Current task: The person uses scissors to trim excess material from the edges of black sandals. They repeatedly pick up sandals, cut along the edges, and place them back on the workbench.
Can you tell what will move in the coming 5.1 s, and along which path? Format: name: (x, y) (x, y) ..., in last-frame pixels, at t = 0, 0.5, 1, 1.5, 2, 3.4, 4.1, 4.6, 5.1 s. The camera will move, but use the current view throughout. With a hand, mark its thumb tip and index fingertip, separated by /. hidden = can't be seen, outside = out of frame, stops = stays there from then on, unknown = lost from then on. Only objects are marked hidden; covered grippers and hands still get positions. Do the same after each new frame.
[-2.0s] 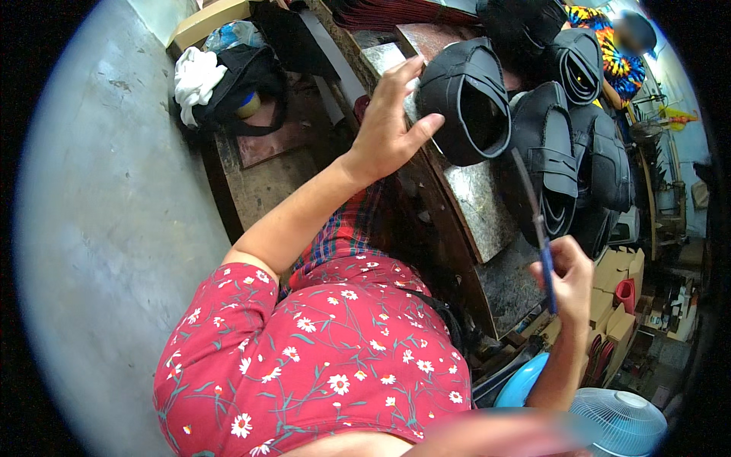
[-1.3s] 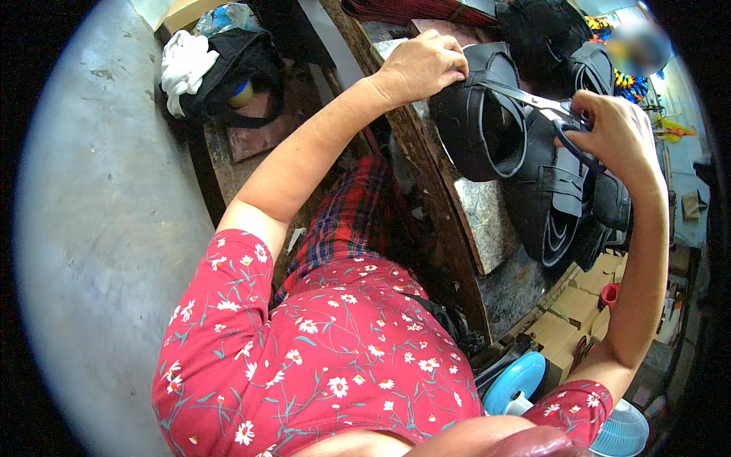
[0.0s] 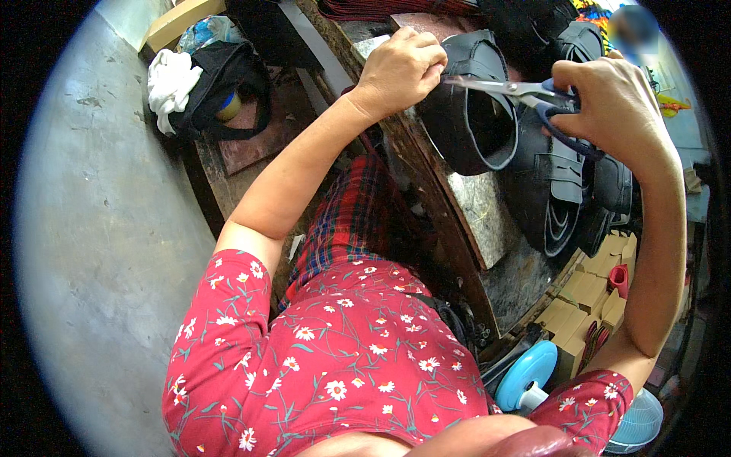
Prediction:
blue-handled scissors: (523, 89) (508, 85) (587, 166) (579, 276) (508, 303) (524, 287) (524, 285) (539, 286) (552, 308)
black loafer upper: (472, 99) (471, 100) (479, 119) (473, 202) (480, 238) (488, 252) (492, 252) (500, 240) (504, 279)
left hand: (439, 67)/(439, 62) (442, 58)/(439, 51) (423, 190)/(412, 147) (331, 175)/(394, 150) (455, 193)/(460, 181) (506, 236)/(511, 234) (504, 234)/(511, 233) (465, 231)/(498, 218) (515, 239)/(524, 232)
right hand: (564, 111)/(569, 85) (545, 109)/(552, 84) (593, 212)/(607, 189) (550, 309)/(581, 282) (496, 319)/(512, 309) (522, 314)/(542, 301) (529, 316)/(544, 304) (535, 315)/(549, 303) (541, 338)/(558, 324)

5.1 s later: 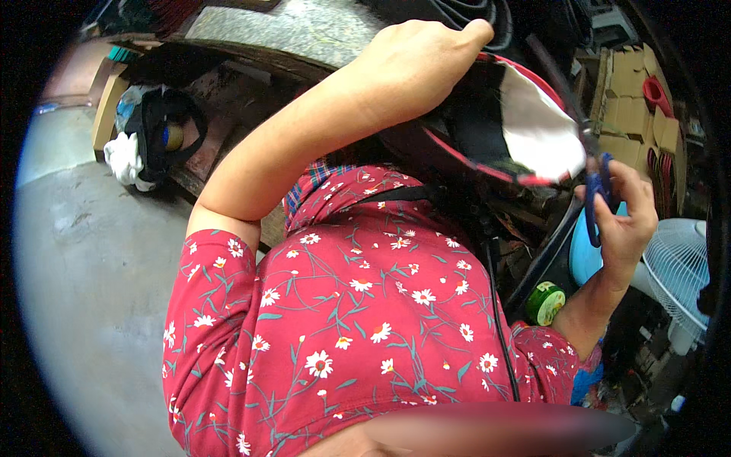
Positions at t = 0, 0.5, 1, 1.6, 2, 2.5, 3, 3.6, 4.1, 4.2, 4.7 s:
blue-handled scissors: (588, 139) (547, 153) (553, 164) (548, 153) (556, 146) (555, 153) (546, 144) (540, 147) (585, 191) (580, 194) (563, 176)
black loafer upper: (480, 114) (467, 140) (469, 148) (464, 143) (468, 141) (468, 139) (466, 140) (472, 142) (556, 140) (542, 134) (533, 126)
left hand: (457, 53)/(468, 39) (476, 81)/(483, 74) (483, 106)/(490, 103) (484, 95)/(494, 90) (489, 96)/(499, 93) (486, 93)/(495, 89) (487, 95)/(497, 89) (509, 100)/(512, 88) (504, 179)/(504, 171) (490, 169)/(491, 162) (494, 172)/(503, 160)
right hand: (592, 191)/(608, 163) (569, 187)/(580, 169) (569, 195)/(582, 180) (575, 189)/(582, 160) (582, 180)/(590, 150) (581, 184)/(591, 155) (564, 177)/(576, 151) (559, 180)/(568, 157) (594, 205)/(606, 185) (585, 212)/(598, 193) (570, 198)/(580, 186)

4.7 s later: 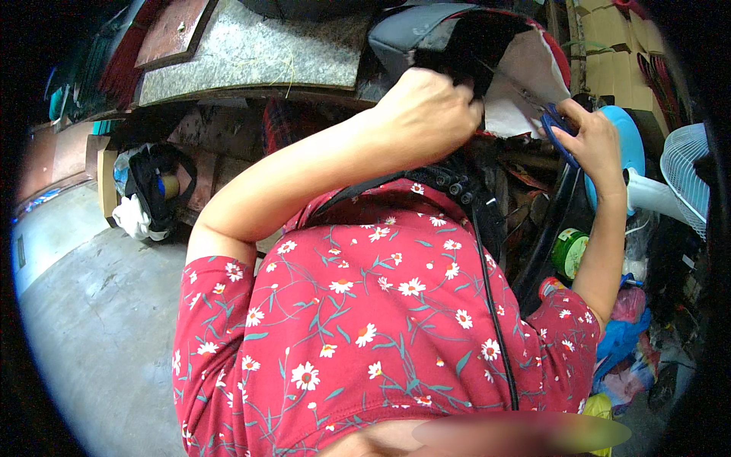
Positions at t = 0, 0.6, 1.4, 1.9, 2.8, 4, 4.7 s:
blue-handled scissors: (537, 105) (535, 104) (543, 125) (563, 128) (549, 121) (467, 35) (467, 35)
black loafer upper: (477, 63) (479, 59) (484, 75) (494, 77) (487, 54) (199, 62) (211, 32)
left hand: (452, 126)/(459, 110) (439, 93)/(437, 87) (444, 73)/(450, 64) (453, 94)/(468, 85) (472, 127)/(480, 80) (187, 104)/(200, 83) (197, 67)/(206, 41)
right hand: (553, 127)/(560, 111) (551, 124)/(558, 107) (570, 155)/(577, 134) (582, 162)/(587, 139) (570, 154)/(577, 137) (486, 22)/outside outside

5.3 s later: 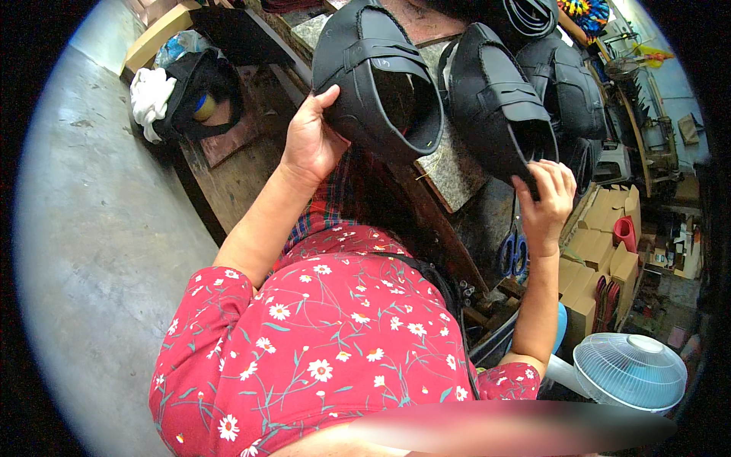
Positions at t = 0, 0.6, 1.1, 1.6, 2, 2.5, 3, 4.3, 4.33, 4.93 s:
black loafer upper: (377, 80) (356, 45) (326, 94) (345, 94) (350, 93) (371, 86) hidden hidden hidden hidden
black loafer upper: (499, 103) (437, 85) (391, 84) (346, 62) (349, 62) (372, 58) hidden hidden hidden hidden
stack of black loafer uppers: (485, 98) (485, 98) (485, 98) (485, 98) (485, 106) (521, 115) (454, 75) (470, 60) (467, 41) outside
left hand: (331, 86)/(353, 72) (332, 65)/(401, 56) (298, 59)/(354, 52) (277, 73)/(303, 56) (278, 64)/(322, 51) (299, 53)/(339, 43) (411, 78)/(447, 85) (380, 35)/(375, 24) (375, 33)/(368, 21) (376, 51)/(366, 0)
right hand: (516, 180)/(529, 166) (464, 175)/(478, 144) (414, 171)/(434, 145) (472, 161)/(491, 133) (486, 169)/(502, 148) (542, 194)/(552, 168) (468, 172)/(486, 121) (487, 150)/(513, 110) (485, 139)/(512, 99) (388, 25)/outside

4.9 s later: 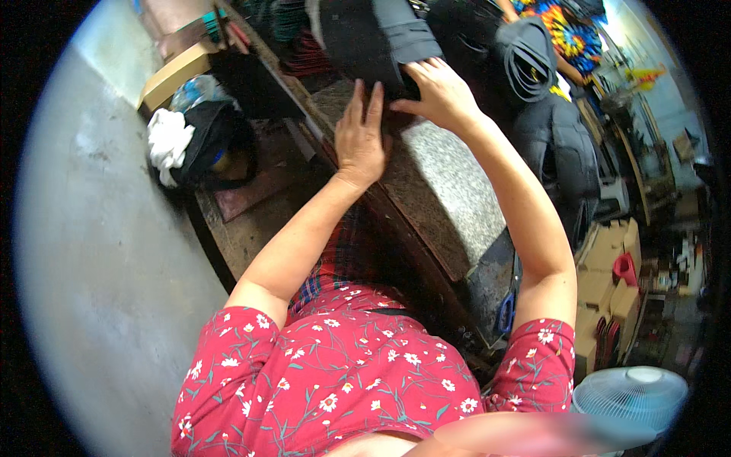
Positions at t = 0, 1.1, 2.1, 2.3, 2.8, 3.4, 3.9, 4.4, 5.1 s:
blue-handled scissors: (511, 295) (511, 295) (511, 295) (511, 295) (508, 285) (538, 282) (506, 293) (492, 274) (495, 257)
stack of black loafer uppers: (375, 34) (423, 111) stops
black loafer upper: (556, 149) (556, 149) (465, 213) (467, 213) (467, 213) (467, 213) (447, 207) (423, 204) (427, 206)
left hand: (382, 130)/(375, 82) (381, 122)/(370, 73) (358, 92)/(350, 59) (346, 104)/(347, 77) (416, 225)/(431, 193) (433, 210)/(431, 192) (499, 219)/(503, 199) (468, 194)/(478, 188) (480, 190)/(479, 181)
right hand: (394, 105)/(406, 68) (568, 171)/(587, 162) (471, 278)/(488, 248) (518, 283)/(527, 264) (506, 306)/(519, 293) (529, 310)/(535, 297) (496, 317)/(506, 312) (484, 300)/(495, 293) (489, 277)/(494, 280)

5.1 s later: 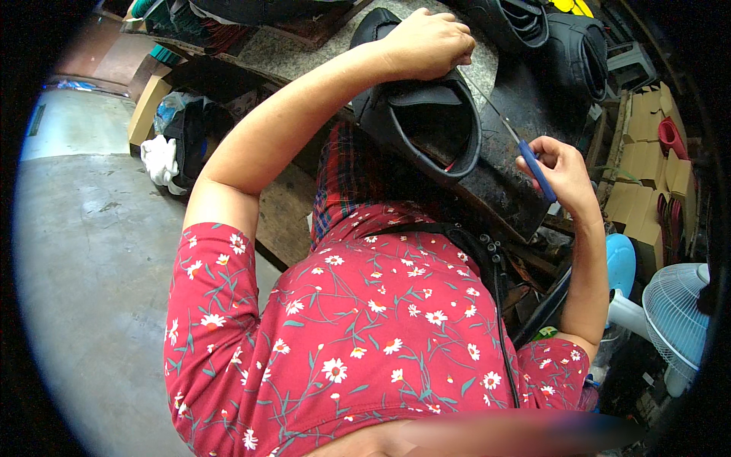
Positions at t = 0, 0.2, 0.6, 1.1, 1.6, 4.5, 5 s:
blue-handled scissors: (513, 134) (503, 125) (523, 134) (515, 127) (501, 101) hidden hidden
black loafer upper: (417, 101) (417, 98) (418, 113) (432, 98) (432, 86) stops
left hand: (466, 62)/(461, 54) (469, 61)/(463, 53) (439, 5)/(433, 5) (401, 86)/(396, 45) (389, 112)/(384, 79) (340, 59)/(349, 66) (427, 111)/(437, 72)
right hand: (513, 159)/(523, 162) (505, 152)/(519, 158) (529, 148)/(533, 152) (521, 149)/(525, 148) (527, 134)/(537, 112) unknown

